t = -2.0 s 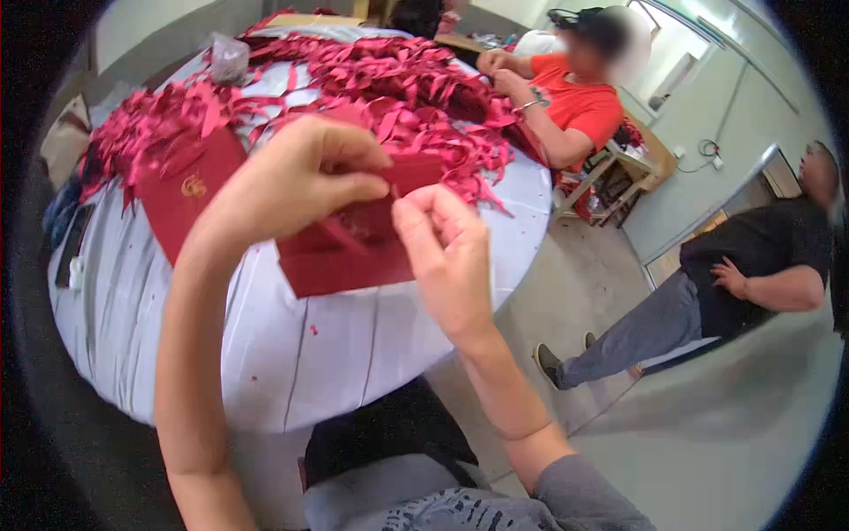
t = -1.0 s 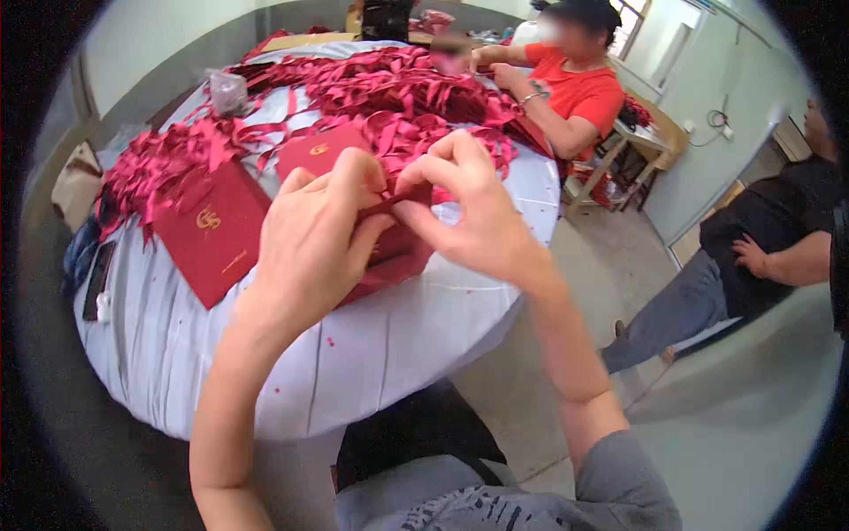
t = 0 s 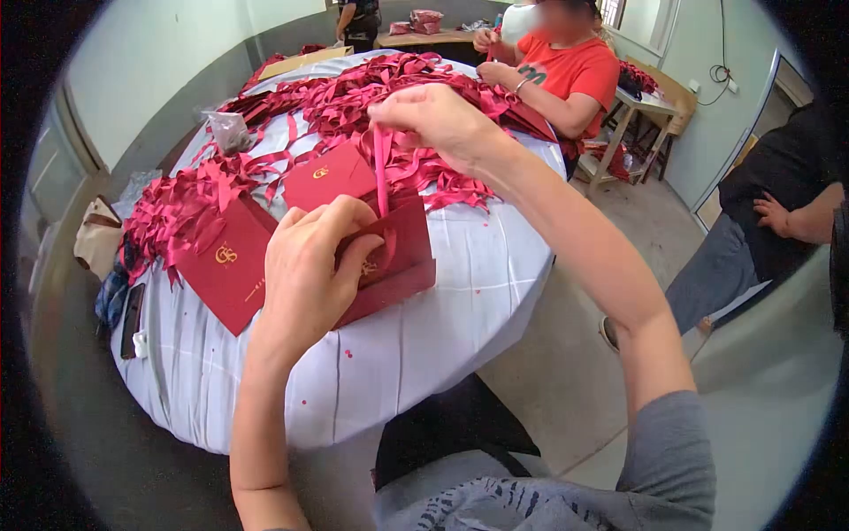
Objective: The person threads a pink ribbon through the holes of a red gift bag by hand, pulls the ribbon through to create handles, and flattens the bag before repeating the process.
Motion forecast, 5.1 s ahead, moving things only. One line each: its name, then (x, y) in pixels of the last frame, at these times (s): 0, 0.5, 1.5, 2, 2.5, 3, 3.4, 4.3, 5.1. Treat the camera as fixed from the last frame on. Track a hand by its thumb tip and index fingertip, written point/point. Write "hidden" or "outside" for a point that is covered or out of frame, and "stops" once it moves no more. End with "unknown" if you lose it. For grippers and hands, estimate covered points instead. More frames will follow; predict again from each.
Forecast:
red gift bag with gold logo: (382, 265) (393, 261) (398, 260) (385, 266) (387, 268) (389, 298) (393, 312) (399, 334) (397, 340)
pink satin ribbon: (382, 186) (398, 179) (406, 173) (390, 220) (373, 188) (366, 253) (365, 269) (367, 285) (351, 282)
left hand: (366, 240)/(362, 225) (393, 255)/(372, 227) (383, 235)/(371, 232) (370, 243)/(366, 236) (381, 223)/(360, 225) (299, 246)/(303, 288) (340, 237)/(348, 251) (436, 327)/(434, 281) (440, 336)/(442, 294)
right hand: (371, 114)/(369, 128) (413, 190)/(368, 183) (379, 211)/(369, 206) (392, 192)/(396, 188) (383, 168)/(389, 183) (386, 192)/(388, 204) (382, 211)/(390, 216) (390, 240)/(401, 247) (358, 256)/(354, 234)

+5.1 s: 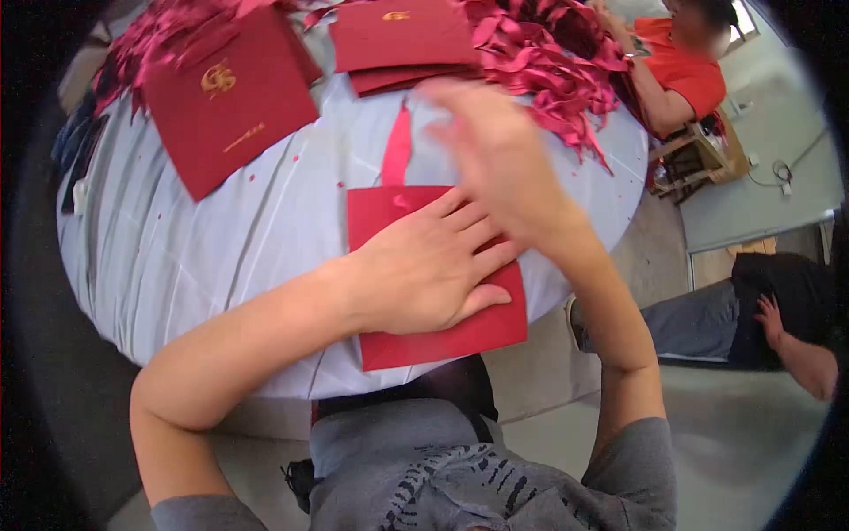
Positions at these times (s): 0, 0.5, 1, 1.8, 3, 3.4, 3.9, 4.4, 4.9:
red gift bag with gold logo: (438, 276) (453, 285) (460, 278) (470, 242) (479, 158) (493, 164) (546, 200) (528, 173) (463, 210)
pink satin ribbon: (399, 179) (399, 179) (399, 179) (493, 105) (572, 80) (599, 94) hidden hidden hidden
pink satin ribbon: hidden hidden (570, 136) (598, 125) (588, 144) (572, 141) (697, 167) (711, 176) (517, 189)
left hand: (503, 297)/(519, 240) (502, 301)/(522, 243) (493, 247)/(507, 181) (401, 61)/(460, 1) (444, 3)/outside (431, 87)/(442, 52) (457, 125)/(507, 92) (457, 112)/(478, 84) (387, 136)/(414, 98)
right hand: (432, 140)/(437, 107) (406, 151)/(408, 108) (541, 125)/(546, 120) (606, 113)/(583, 122) (580, 138)/(564, 135) (577, 145)/(558, 141) (751, 128)/(725, 102) (746, 143)/(725, 117) (479, 149)/(474, 156)

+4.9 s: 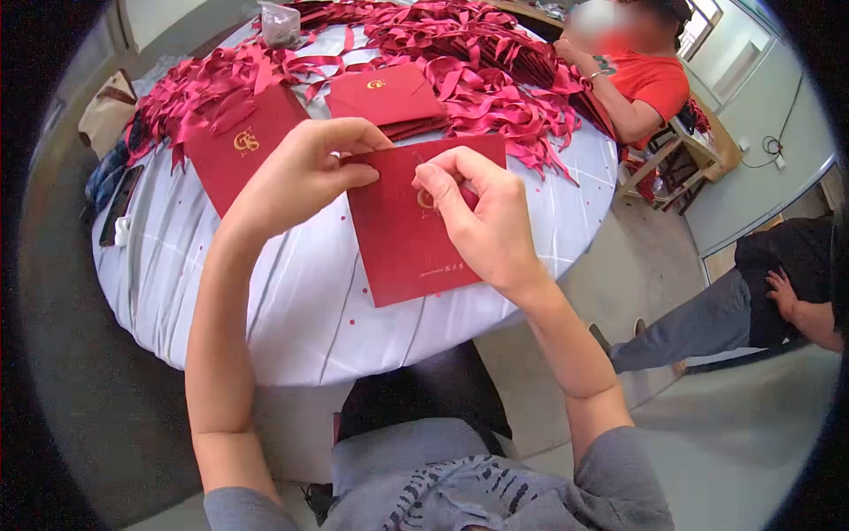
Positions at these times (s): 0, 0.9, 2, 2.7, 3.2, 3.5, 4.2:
red gift bag with gold logo: (427, 222) (431, 231) (412, 175) (408, 199) (442, 196) stops
pink satin ribbon: (458, 196) (443, 211) (412, 210) (459, 228) (455, 228) (449, 232) (438, 200)
left hand: (367, 175)/(383, 148) (377, 184)/(389, 160) (384, 181)/(401, 150) (379, 170)/(407, 134) (391, 176)/(397, 133) (402, 181)/(408, 151) (415, 180)/(411, 151)
right hand: (423, 173)/(425, 180) (413, 193)/(422, 199) (411, 173)/(402, 203) (416, 164)/(434, 151) (415, 146)/(429, 145) (418, 151)/(428, 153) (376, 55)/(385, 72)

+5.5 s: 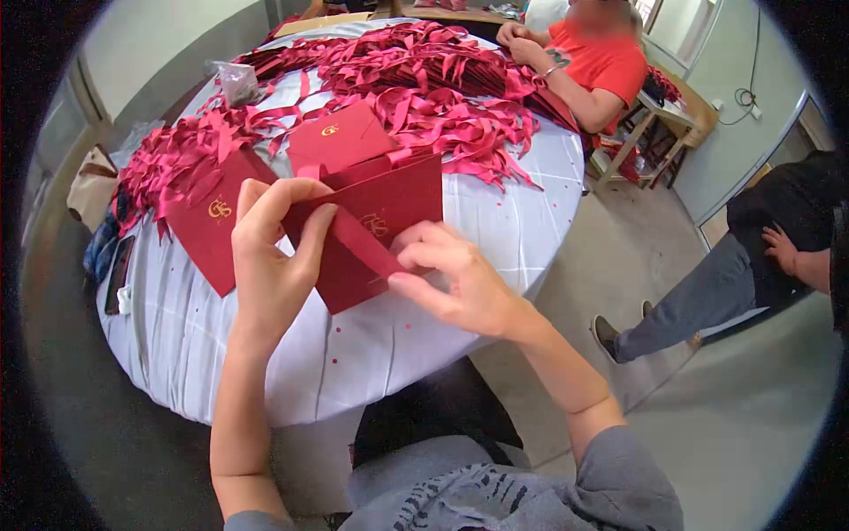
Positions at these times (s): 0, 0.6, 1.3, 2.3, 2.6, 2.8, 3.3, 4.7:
red gift bag with gold logo: (369, 228) (381, 232) (409, 223) (416, 238) (433, 231) (433, 232) (441, 244) (462, 242)
pink satin ribbon: (365, 246) (426, 237) (433, 251) (440, 246) (461, 246) (457, 239) (472, 233) (434, 152)
left hand: (327, 209)/(321, 194) (333, 213)/(350, 185) (395, 185)/(405, 165) (417, 195)/(423, 174) (427, 197)/(440, 171) (427, 200)/(444, 176) (429, 214)/(436, 172) (446, 231)/(437, 214)
right hand: (400, 277)/(407, 267) (521, 257)/(517, 246) (481, 209)/(454, 203) (449, 208)/(449, 226) (457, 201)/(454, 222) (453, 194)/(446, 215) (467, 184)/(476, 170) (445, 59)/(454, 91)

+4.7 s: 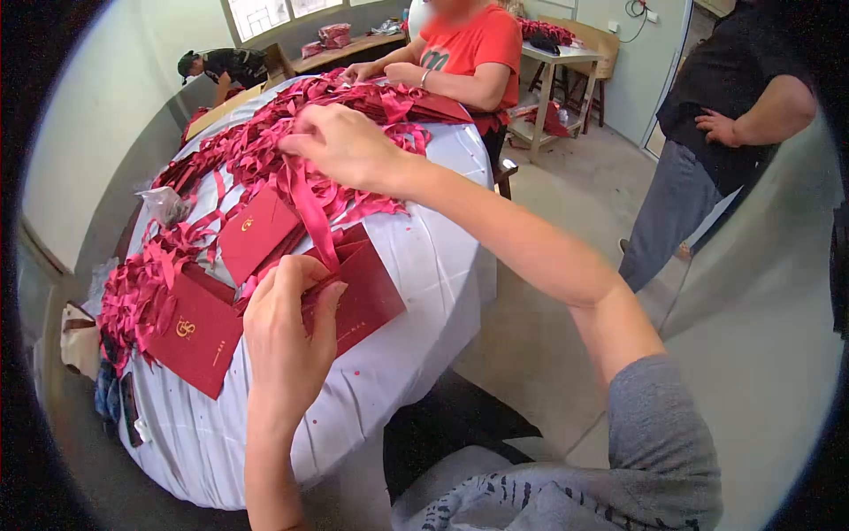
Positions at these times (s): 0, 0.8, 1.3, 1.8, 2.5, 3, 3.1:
red gift bag with gold logo: (348, 292) (350, 293) (350, 287) (326, 287) (330, 337) (326, 350) (272, 354)
pink satin ribbon: (313, 219) (320, 215) (323, 218) (319, 247) (298, 302) (285, 315) (230, 323)
left hand: (332, 288)/(315, 279) (337, 281)/(319, 283) (339, 285)/(321, 291) (240, 266)/(233, 269) (254, 297)/(269, 293) (215, 313)/(227, 309) (159, 327)/(164, 318)
right hand: (283, 140)/(310, 156) (294, 208)/(285, 209) (290, 175)/(290, 181) (306, 211)/(306, 228) (285, 259)/(289, 261) (273, 274)/(281, 275) (220, 268)/(224, 268)

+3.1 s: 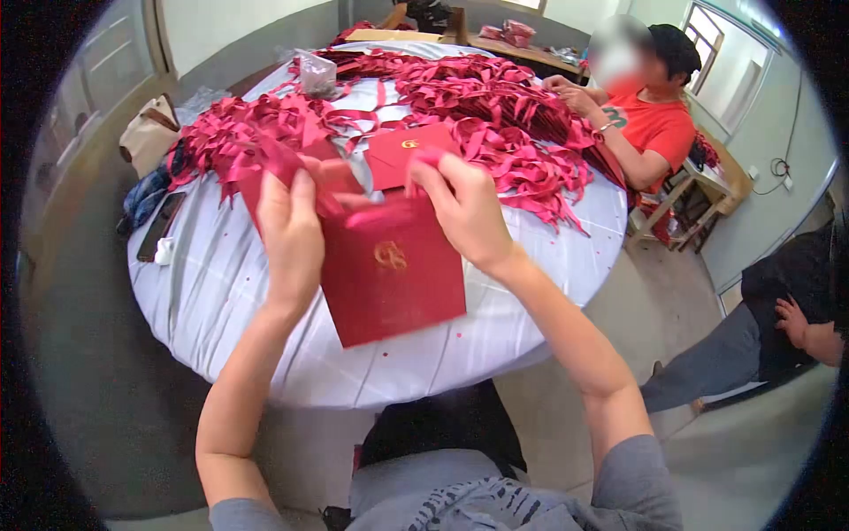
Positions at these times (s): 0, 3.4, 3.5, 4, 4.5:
red gift bag with gold logo: (393, 269) (320, 210) stops
pink satin ribbon: (378, 216) (304, 173) stops
left hand: (301, 168)/(313, 164) (398, 240)/(416, 228) (395, 244)/(411, 228) (404, 240)/(414, 226) (404, 238)/(414, 225)
right hand: (416, 163)/(412, 166) outside outside/(241, 530) outside outside/(234, 529)

